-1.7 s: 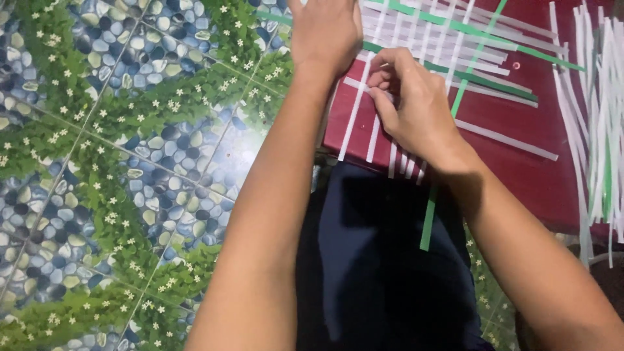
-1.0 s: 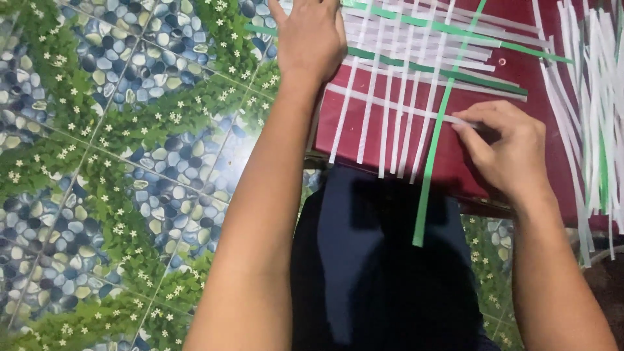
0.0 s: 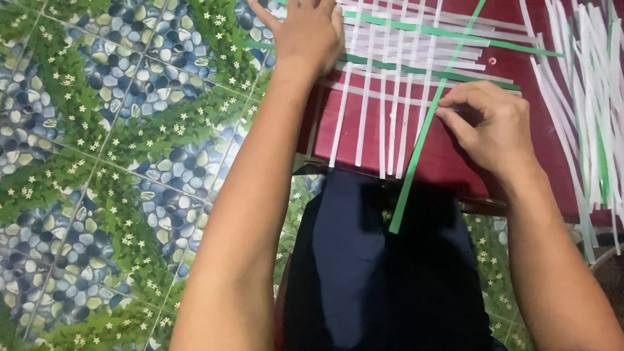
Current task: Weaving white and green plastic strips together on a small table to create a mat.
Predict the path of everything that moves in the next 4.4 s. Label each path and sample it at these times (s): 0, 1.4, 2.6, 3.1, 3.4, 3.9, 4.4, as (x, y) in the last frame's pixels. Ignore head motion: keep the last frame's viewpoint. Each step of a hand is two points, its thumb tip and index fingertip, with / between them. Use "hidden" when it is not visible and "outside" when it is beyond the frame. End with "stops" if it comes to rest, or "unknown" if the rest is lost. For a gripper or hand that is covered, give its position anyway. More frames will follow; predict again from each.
white plastic strip: (392, 98) (416, 96) (404, 92) (403, 88) (398, 88) (398, 88) (397, 80)
left hand: (335, 7)/outside (378, 30)/outside (387, 30)/outside (419, 39)/outside (517, 124)/(525, 45) (469, 153)/(417, 102) (464, 153)/(422, 101)
right hand: (438, 109)/(444, 104) (460, 130)/(445, 129) (463, 101)/(471, 93) (467, 99)/(467, 92) (464, 84)/(460, 57) (429, 97)/(430, 62) (440, 73)/(436, 62)

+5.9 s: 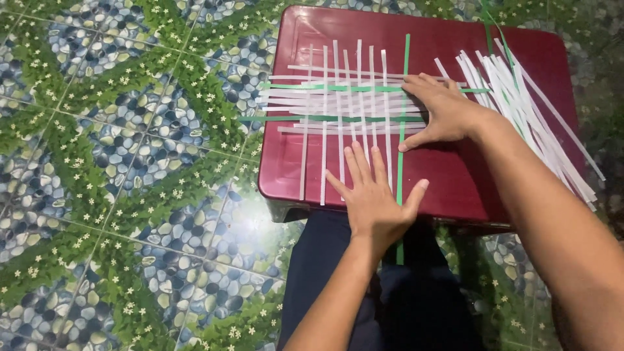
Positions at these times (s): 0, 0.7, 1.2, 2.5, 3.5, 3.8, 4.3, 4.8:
left hand: (426, 184)/(375, 149) (378, 49)/(365, 2) (381, 106)/(372, 75) (380, 104)/(365, 72) (381, 104)/(365, 72) (381, 104)/(365, 72) (380, 103)/(365, 72) (373, 100)/(365, 72)
right hand: (399, 153)/(401, 83) (404, 153)/(400, 77) (405, 154)/(399, 72) (397, 150)/(396, 69) (399, 150)/(393, 70) (402, 148)/(394, 69) (393, 142)/(381, 79) (386, 140)/(371, 78)

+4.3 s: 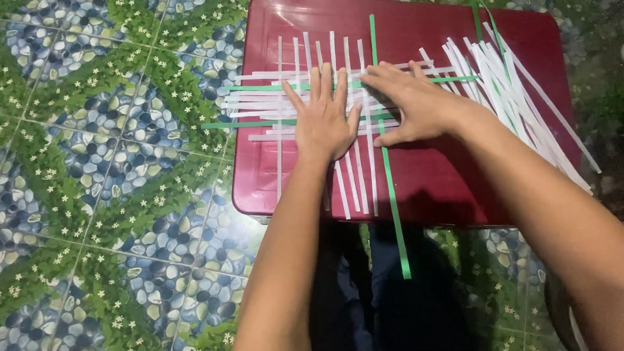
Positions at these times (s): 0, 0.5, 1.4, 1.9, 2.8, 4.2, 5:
left hand: (362, 102)/(345, 68) (354, 99)/(344, 68) (353, 98)/(345, 66) (312, 89)/(302, 49) (308, 108)/(301, 75) (306, 109)/(302, 75) (285, 131)/(262, 83)
right hand: (377, 145)/(362, 75) (370, 142)/(351, 75) (365, 138)/(358, 86) (356, 150)/(345, 95) (331, 161)/(312, 74) (340, 152)/(330, 67) (538, 195)/(572, 146)

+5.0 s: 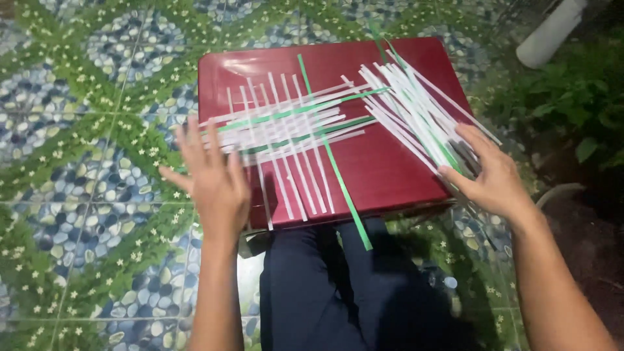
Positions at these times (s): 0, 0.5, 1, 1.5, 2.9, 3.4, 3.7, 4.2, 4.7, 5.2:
white plastic strip: hidden hidden hidden hidden (488, 232) (504, 235) (517, 217) (406, 133) (410, 164) (417, 172)
left hand: (234, 153)/(210, 120) (289, 275)/(289, 258) (291, 274)/(289, 255) (277, 277)/(274, 255) (290, 259)/(266, 239) unknown
right hand: (442, 168)/(454, 128) (426, 172)/(429, 167) (414, 159)/(418, 158) (412, 158)/(415, 157) (478, 214)/(463, 199) (514, 257)/(500, 238) (510, 231)/(495, 229) (396, 131)/(385, 130) (395, 163)/(386, 161) (388, 173)/(372, 170)

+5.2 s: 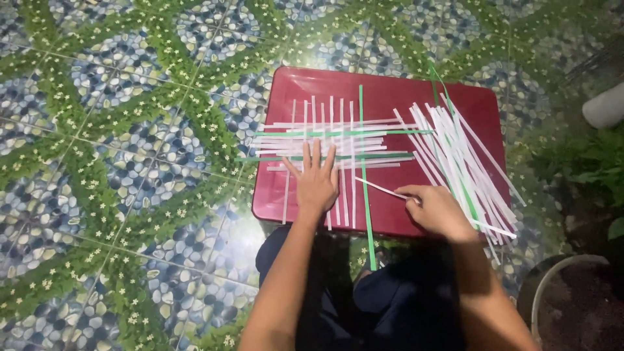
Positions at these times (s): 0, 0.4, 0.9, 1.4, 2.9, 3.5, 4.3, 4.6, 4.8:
white plastic strip: (434, 207) (418, 202) (419, 199) (418, 204) (416, 192) (413, 193) (414, 201) stops
left hand: (338, 168)/(335, 146) (344, 169)/(333, 147) (343, 173)/(333, 148) (343, 174)/(334, 148) (356, 181)/(336, 146) (336, 169)/(337, 148) stops
right hand: (407, 201)/(394, 194) (389, 195)/(385, 188) (383, 189)/(380, 184) (383, 192)/(378, 193) (386, 181)/(378, 178) (382, 180)/(376, 179) (382, 188)/(376, 189) (379, 194)/(371, 191) (380, 193)/(371, 190)

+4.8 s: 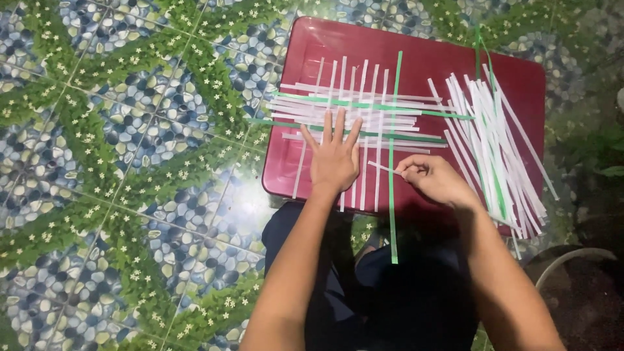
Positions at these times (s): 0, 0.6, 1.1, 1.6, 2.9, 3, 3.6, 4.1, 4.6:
white plastic strip: (445, 191) (441, 187) (447, 183) (451, 168) (441, 160) (441, 160) (430, 157) (431, 157) (433, 168)
left hand: (357, 145)/(361, 121) (356, 145)/(361, 121) (348, 145)/(353, 122) (333, 114)/(327, 84) (339, 132)/(337, 105) stops
right hand: (405, 176)/(395, 171) (400, 173)/(391, 169) (397, 171)/(396, 168) (397, 165)/(394, 163) (341, 211)/(358, 173) (345, 209)/(357, 173) (351, 220)/(357, 172) (351, 206)/(358, 179) (353, 198)/(359, 181)

